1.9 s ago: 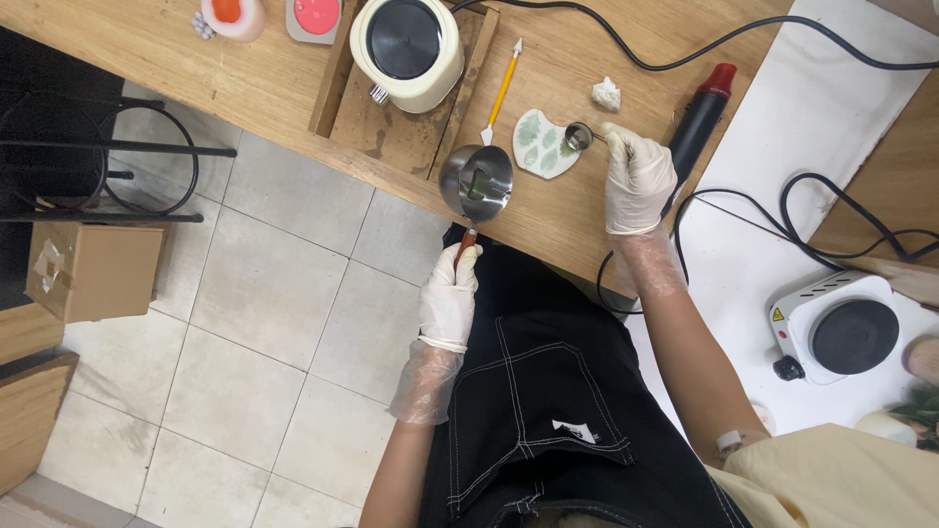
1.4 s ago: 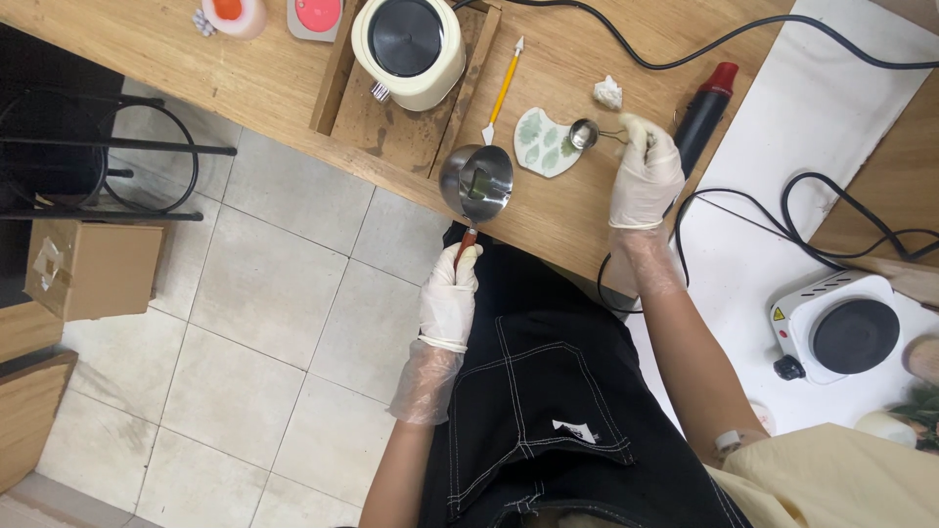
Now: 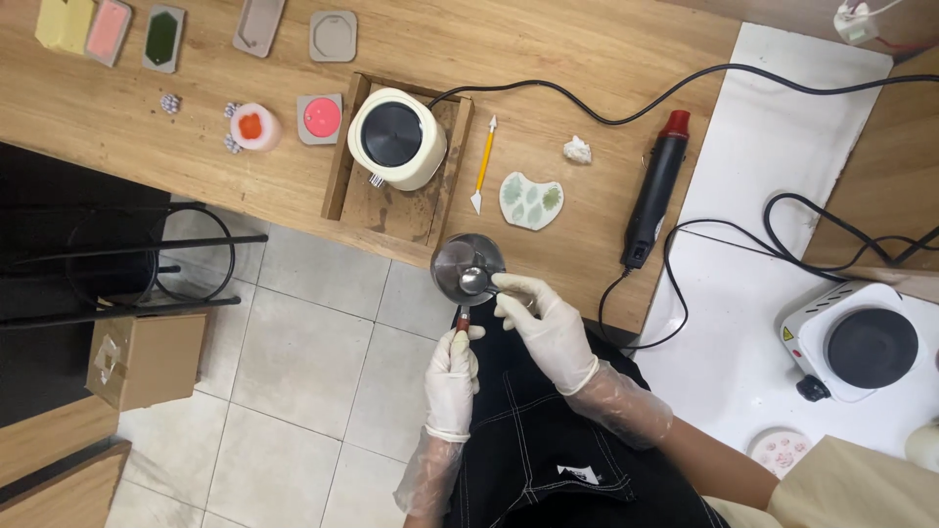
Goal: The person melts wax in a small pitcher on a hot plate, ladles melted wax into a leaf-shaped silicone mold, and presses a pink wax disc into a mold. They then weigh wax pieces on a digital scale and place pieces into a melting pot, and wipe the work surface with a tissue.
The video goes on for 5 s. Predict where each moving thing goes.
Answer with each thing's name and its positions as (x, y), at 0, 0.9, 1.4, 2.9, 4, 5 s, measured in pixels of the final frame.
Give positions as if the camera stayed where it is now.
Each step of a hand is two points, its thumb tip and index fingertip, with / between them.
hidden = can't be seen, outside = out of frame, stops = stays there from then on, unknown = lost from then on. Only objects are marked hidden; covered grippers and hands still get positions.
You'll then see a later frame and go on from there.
small steel pitcher with wooden handle: (467, 271) (470, 216) (480, 226) (452, 245) (455, 252) (453, 256)
small metal measuring spoon: (478, 282) (469, 202) (498, 237) (522, 207) stops
left hand: (461, 334)/(480, 334) (469, 293)/(485, 289) (482, 299)/(489, 293) (463, 306)/(464, 301) (466, 312)/(466, 305) (465, 317)/(465, 310)
right hand: (508, 296)/(502, 279) (499, 254)/(505, 227) (515, 222)/(510, 200) (588, 188)/(570, 193) (571, 201)/(558, 203) (563, 208)/(552, 208)

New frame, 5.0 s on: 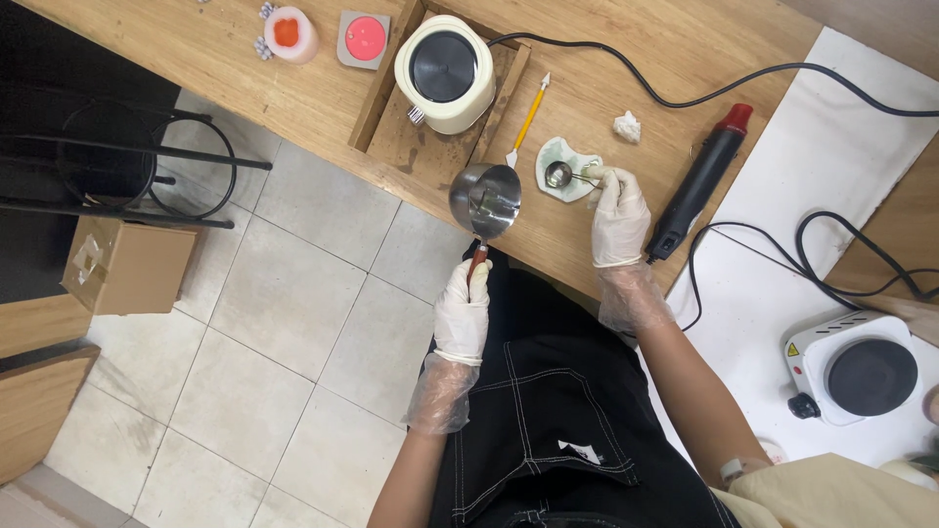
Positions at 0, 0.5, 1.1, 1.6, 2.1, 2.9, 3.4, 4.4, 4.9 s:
small steel pitcher with wooden handle: (484, 202) (485, 205) (497, 202) (507, 212) (534, 236) (536, 238) (515, 242) (534, 241) (529, 230)
small metal measuring spoon: (562, 175) (574, 162) (554, 168) (526, 211) (545, 216) (547, 230) (539, 239) (569, 236) (579, 214)
left hand: (485, 267)/(483, 262) (484, 269)/(487, 265) (492, 265)/(498, 264) (495, 273)/(508, 275) (515, 294)/(522, 298) (518, 297)/(519, 297) (499, 301)/(513, 309) (523, 307)/(518, 300) (514, 290)/(515, 288)
right hand: (610, 175)/(597, 175) (653, 156)/(634, 157) (645, 156)/(621, 158) (596, 200)/(582, 202) (601, 225)/(587, 221) (582, 245)/(572, 232) (557, 264)/(562, 250) (594, 247)/(587, 239) (637, 218)/(616, 216)

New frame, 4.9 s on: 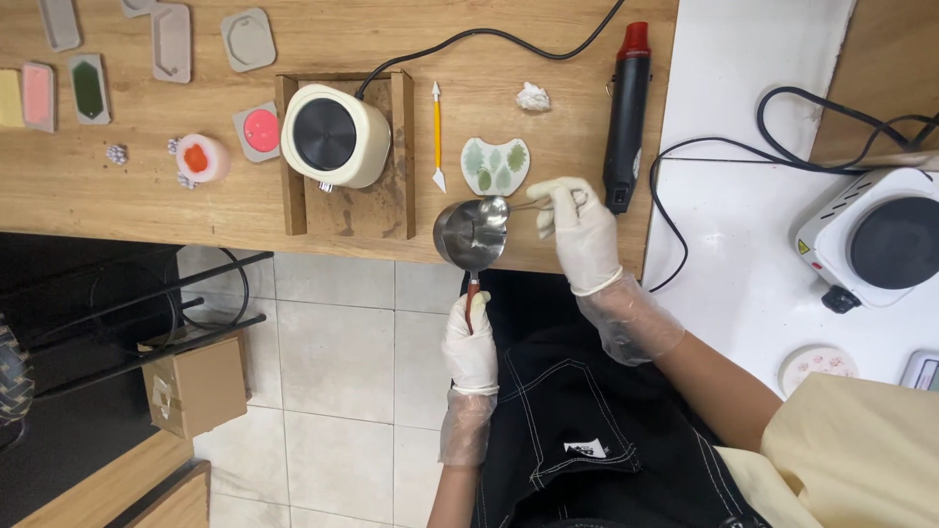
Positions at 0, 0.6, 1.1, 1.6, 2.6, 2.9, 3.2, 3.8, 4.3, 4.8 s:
small steel pitcher with wooden handle: (471, 236) (460, 238) stops
small metal measuring spoon: (497, 210) (514, 163) (511, 162) (513, 153) (513, 158) (510, 156) (509, 154) stops
right hand: (552, 190)/(534, 196) (556, 151)/(543, 155) (550, 154)/(541, 156) (563, 140)/(547, 142) (549, 148)/(537, 149) (543, 153)/(536, 151) (539, 154)/(531, 152) (561, 133)/(547, 136) (572, 129)/(559, 132) (557, 134)/(544, 138)

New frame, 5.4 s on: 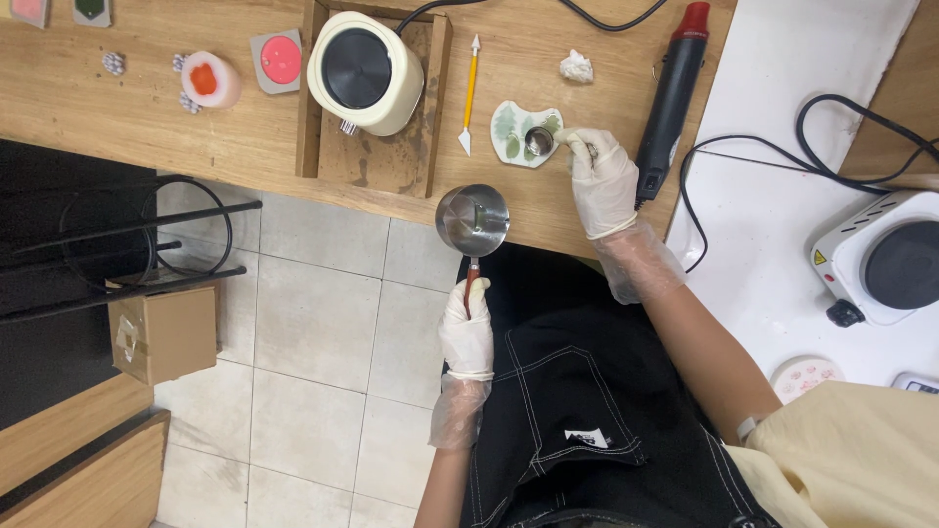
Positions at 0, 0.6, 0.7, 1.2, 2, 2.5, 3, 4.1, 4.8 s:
small metal measuring spoon: (543, 141) (541, 143) (543, 140) (551, 129) (552, 119) (547, 140) (545, 143) (538, 127) (483, 218)
right hand: (573, 140)/(565, 139) (572, 145)/(564, 142) (574, 142)/(565, 141) (585, 127)/(577, 126) (586, 118)/(576, 117) (580, 137)/(572, 137) (577, 140)/(572, 138) (580, 120)/(566, 122) (498, 217)/(491, 208)

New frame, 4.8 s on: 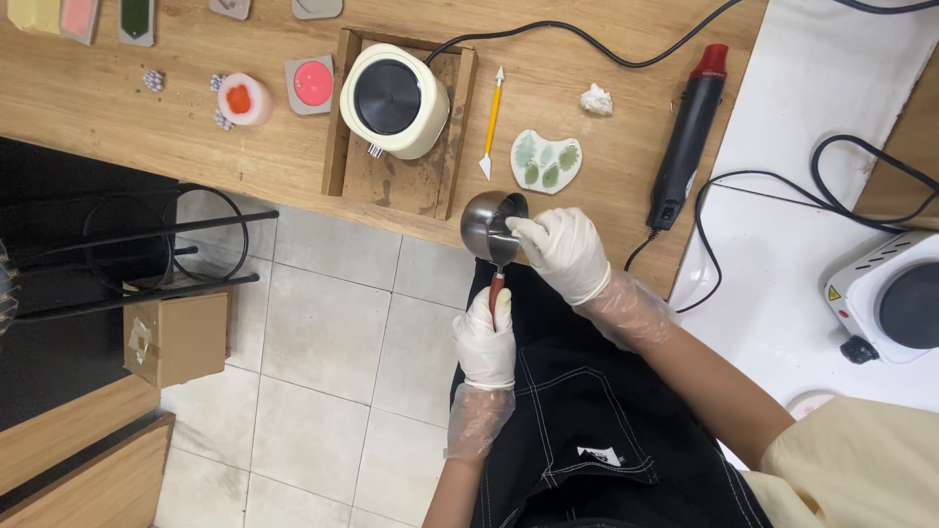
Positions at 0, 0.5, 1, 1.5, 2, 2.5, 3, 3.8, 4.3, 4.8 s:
small steel pitcher with wooden handle: (494, 229) (485, 224) (482, 230) (481, 232) (482, 234) (498, 219) (493, 215) (471, 230) stops
small metal measuring spoon: (503, 235) (516, 198) (539, 146) (535, 137) (534, 147) (511, 208) (517, 212) (535, 134) (542, 127) (536, 140)
left hand: (507, 291)/(498, 287) (496, 284)/(492, 284) (493, 291)/(490, 290) (493, 293)/(493, 294) (491, 294)/(491, 293) (506, 279)/(499, 275) (510, 280)/(499, 291) (487, 288)/(477, 292) stops
right hand: (518, 234)/(511, 225) (576, 180)/(558, 189) (587, 132)/(572, 136) (566, 138)/(557, 137) (568, 142)/(560, 141) (558, 186)/(548, 187) (547, 194)/(530, 201) (563, 138)/(558, 137) (559, 146)/(554, 143) (558, 148)/(556, 147)

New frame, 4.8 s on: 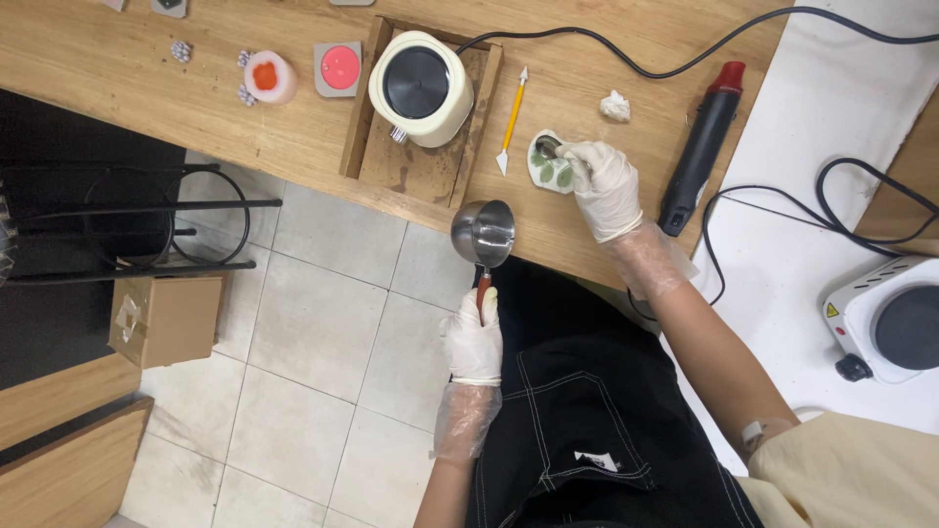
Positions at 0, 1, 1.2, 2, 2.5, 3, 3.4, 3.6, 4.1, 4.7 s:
small steel pitcher with wooden handle: (483, 235) (489, 237) (488, 240) (445, 227) (333, 87) (320, 78) (298, 82) stops
small metal measuring spoon: (550, 147) (557, 131) (560, 130) (448, 229) (329, 88) (312, 75) (284, 77) stops
gray square mold with pink wax disc: (337, 69) (337, 69) (337, 69) (337, 69) (337, 69) (337, 69) (337, 69) (337, 69) (337, 69) (346, 103)
small lavender wax flower: (246, 94) (246, 94) (246, 94) (246, 94) (246, 94) (246, 94) (246, 94) (246, 94) (267, 118) hidden
left hand: (495, 291)/(487, 292) (497, 296)/(487, 296) (497, 298)/(487, 297) (435, 300)/(460, 310) (330, 168)/(365, 184) (316, 163)/(349, 171) (232, 186)/(257, 188) (225, 201)/(233, 202) (202, 124)/(173, 44) (192, 116)/(191, 84)
right hand: (572, 155)/(571, 154) (588, 132)/(579, 133) (600, 125)/(587, 126) (478, 271)/(478, 245) (439, 228)/(461, 166) (402, 176)/(427, 116) (243, 82)/outside (129, 77)/outside (37, 87)/(15, 24) (352, 126)/(368, 136)

